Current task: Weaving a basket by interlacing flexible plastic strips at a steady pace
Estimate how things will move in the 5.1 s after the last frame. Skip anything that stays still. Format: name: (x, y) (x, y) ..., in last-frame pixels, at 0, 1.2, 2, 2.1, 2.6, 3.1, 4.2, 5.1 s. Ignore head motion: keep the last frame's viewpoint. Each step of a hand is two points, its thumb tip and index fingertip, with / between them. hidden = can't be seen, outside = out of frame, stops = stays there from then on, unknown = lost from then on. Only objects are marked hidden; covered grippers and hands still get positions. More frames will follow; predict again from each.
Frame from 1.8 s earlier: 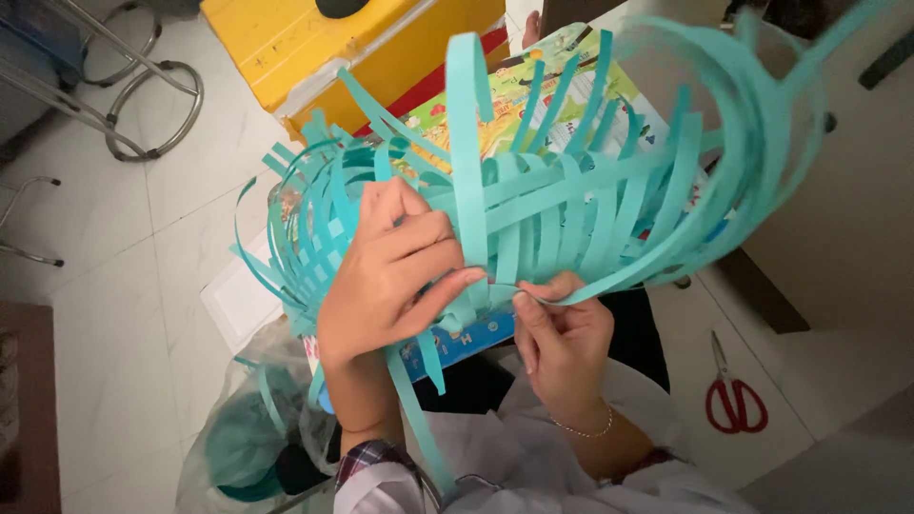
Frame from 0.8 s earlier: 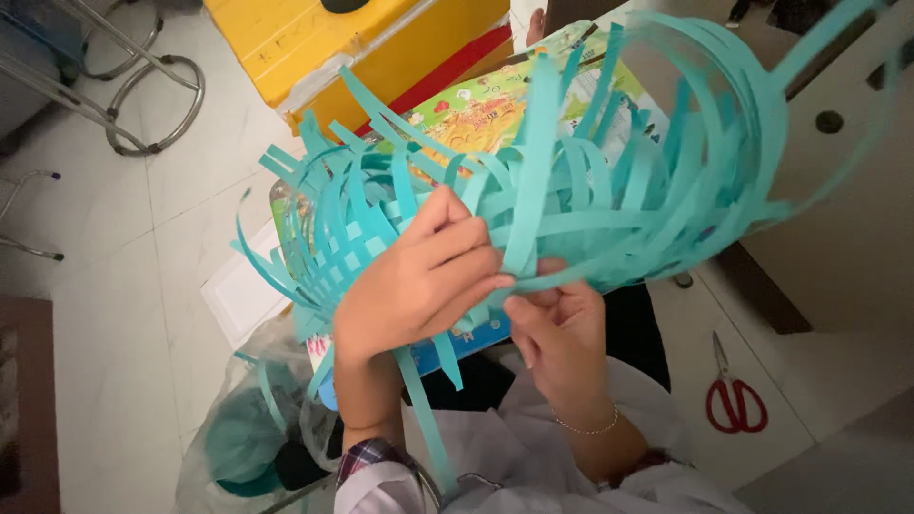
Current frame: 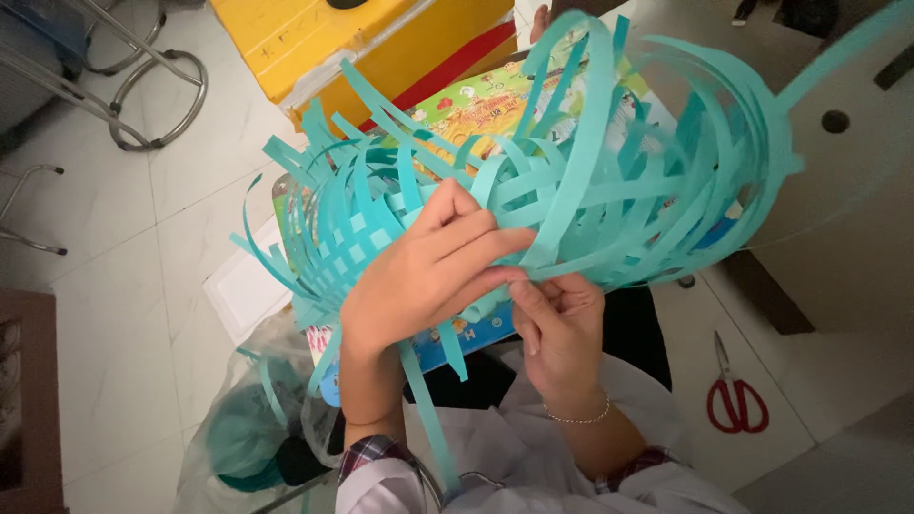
teal plastic-strip woven basket: (507, 217) (489, 219) (471, 208) (469, 208) (489, 202) (465, 199) (460, 203) (445, 202)
left hand: (525, 276)/(527, 238) (526, 257)/(493, 259) (481, 231)/(441, 243) (477, 234)/(436, 243) (479, 258)/(429, 270) (411, 249)/(409, 251) (469, 260)/(425, 218) (427, 238)/(414, 233)
right hand: (515, 279)/(536, 314) (531, 257)/(527, 303) (532, 283)/(514, 262) (530, 279)/(513, 268) (533, 268)/(534, 262) (491, 245)/(484, 245) (488, 213)/(491, 210) (464, 208)/(469, 202)

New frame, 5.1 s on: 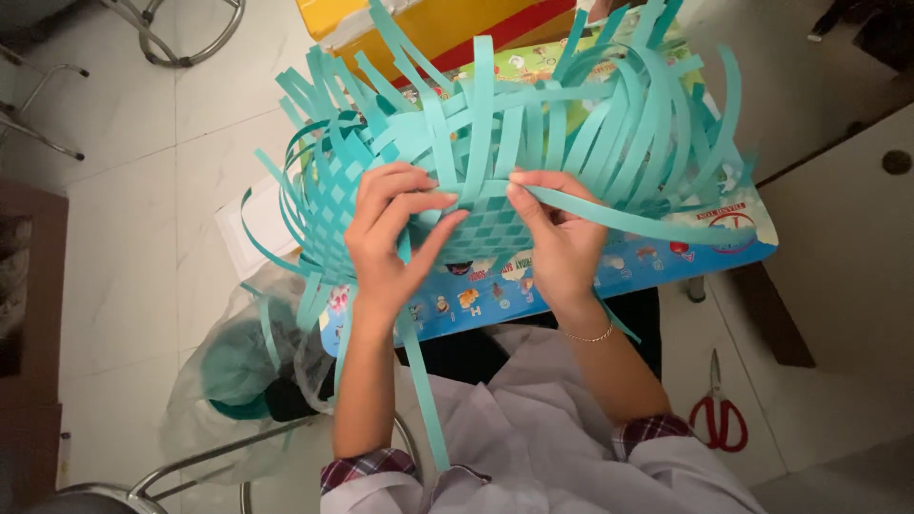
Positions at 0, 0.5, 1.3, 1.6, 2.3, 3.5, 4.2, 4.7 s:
teal plastic-strip woven basket: (488, 171) (497, 169) (507, 165) (508, 166) (506, 167) (507, 168) (500, 169) (497, 169)
left hand: (463, 205)/(452, 198) (500, 190)/(533, 169) (500, 171)/(504, 148) (505, 172)/(499, 155) (498, 158)/(483, 150) (515, 172)/(492, 152) (497, 134)/(457, 147) (488, 136)/(474, 139)
right hand: (506, 181)/(512, 176) (510, 176)/(513, 174) (520, 167)/(535, 161) (511, 166)/(537, 155) (508, 166)/(540, 108) (520, 148)/(520, 147) (517, 163)/(503, 158) (526, 163)/(522, 163)

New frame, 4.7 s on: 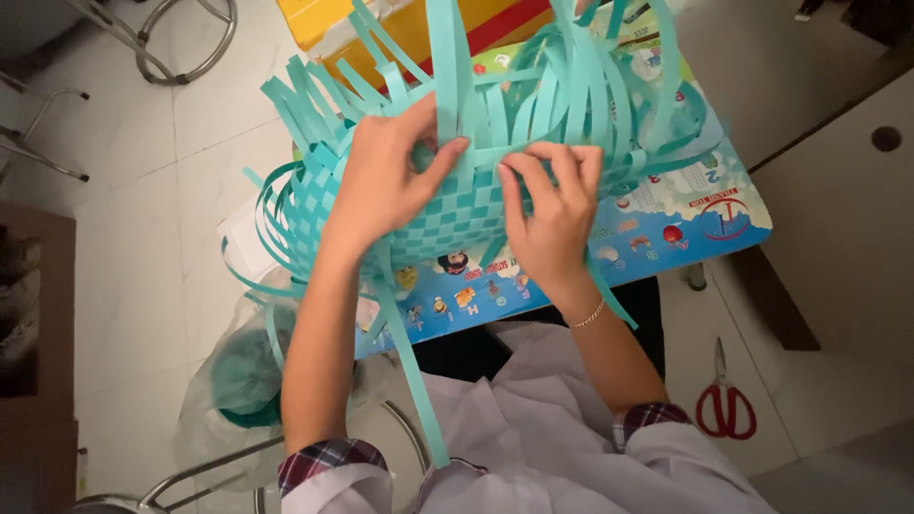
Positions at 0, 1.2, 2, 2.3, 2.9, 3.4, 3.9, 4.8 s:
teal plastic-strip woven basket: (476, 168) (474, 172) (478, 171) (475, 171) (473, 174) (471, 174) (471, 174) (467, 188)
left hand: (463, 137)/(450, 140) (454, 144)/(437, 151) (459, 159)/(441, 164) (464, 160)/(446, 165) (469, 179)/(455, 171) (471, 178)/(449, 170) (468, 166)/(470, 126) (465, 155)/(461, 96)
right hand: (504, 161)/(501, 161) (489, 164)/(497, 157) (497, 160)/(503, 154) (508, 157)/(514, 151) (528, 190)/(548, 188) (495, 160)/(504, 141) (500, 182)/(525, 133) (501, 173)/(511, 185)

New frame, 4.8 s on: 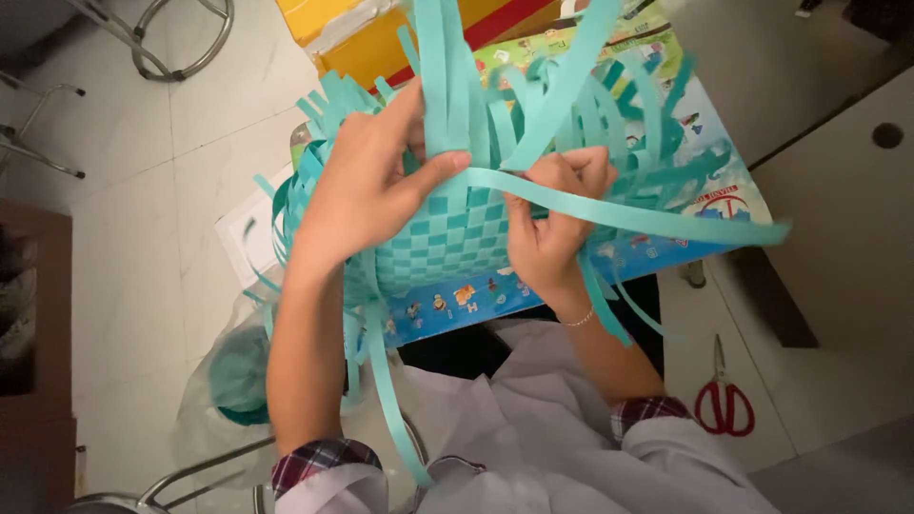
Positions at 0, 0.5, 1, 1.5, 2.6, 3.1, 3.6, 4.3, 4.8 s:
left hand: (467, 152)/(463, 92) (491, 175)/(465, 90) (483, 169)/(471, 89) (496, 172)/(459, 126) (512, 181)/(499, 103) (500, 170)/(472, 78) (511, 172)/(483, 74) (530, 157)/(468, 155) (512, 147)/(445, 162)
right hand: (502, 170)/(512, 183) (506, 168)/(512, 160) (513, 186)/(520, 165) (527, 210)/(523, 209) (523, 183)/(542, 153) (522, 188)/(532, 173) (538, 185)/(535, 171) (542, 177)/(535, 169) (547, 194)/(530, 187)

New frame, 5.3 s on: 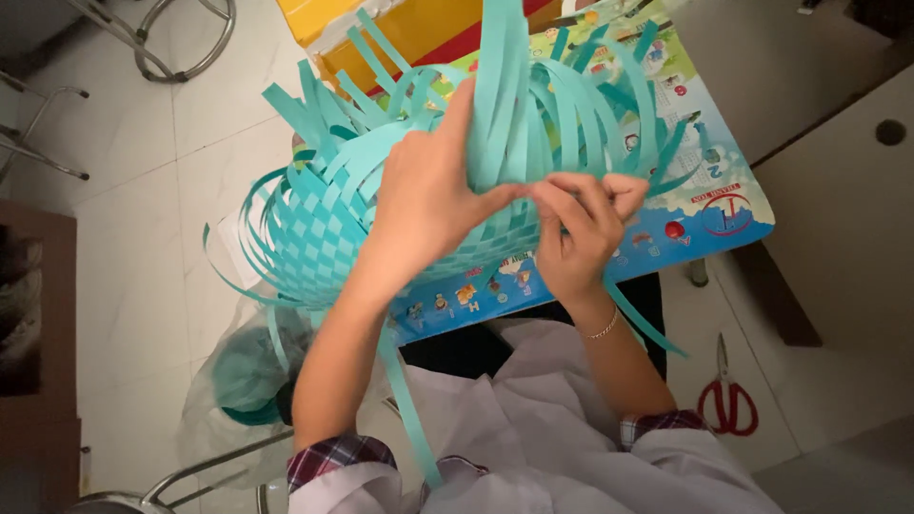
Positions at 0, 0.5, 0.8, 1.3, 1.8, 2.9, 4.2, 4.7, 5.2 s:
left hand: (526, 185)/(482, 72) (519, 174)/(493, 114) (510, 172)/(496, 121) (507, 166)/(484, 110) (507, 165)/(489, 115) (516, 177)/(495, 130) (524, 203)/(521, 156) (515, 169)/(510, 117) (486, 141)/(479, 127)
right hand: (544, 191)/(525, 192) (540, 211)/(547, 193) (535, 204)/(543, 178) (538, 179)/(540, 160) (544, 178)/(545, 179) (529, 213)/(533, 200) (504, 178)/(551, 134) (551, 186)/(537, 168) (547, 204)/(534, 191)

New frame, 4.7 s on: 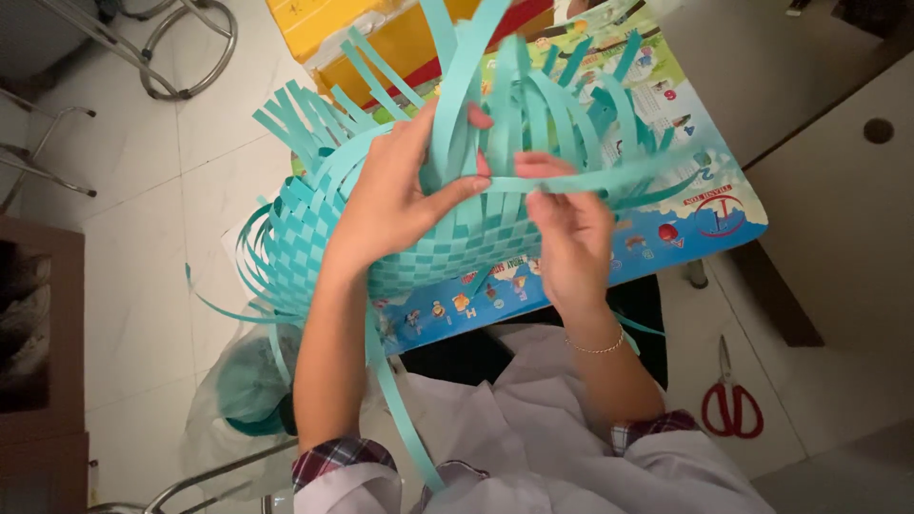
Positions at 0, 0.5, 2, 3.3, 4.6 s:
left hand: (496, 178)/(490, 128) (468, 151)/(461, 138) (464, 162)/(458, 140) (468, 227)/(413, 178) (464, 213)/(422, 205)
right hand: (534, 193)/(520, 176) (533, 210)/(521, 198) (461, 213)/(478, 216) (466, 209)/(478, 195) (486, 206)/(491, 201)

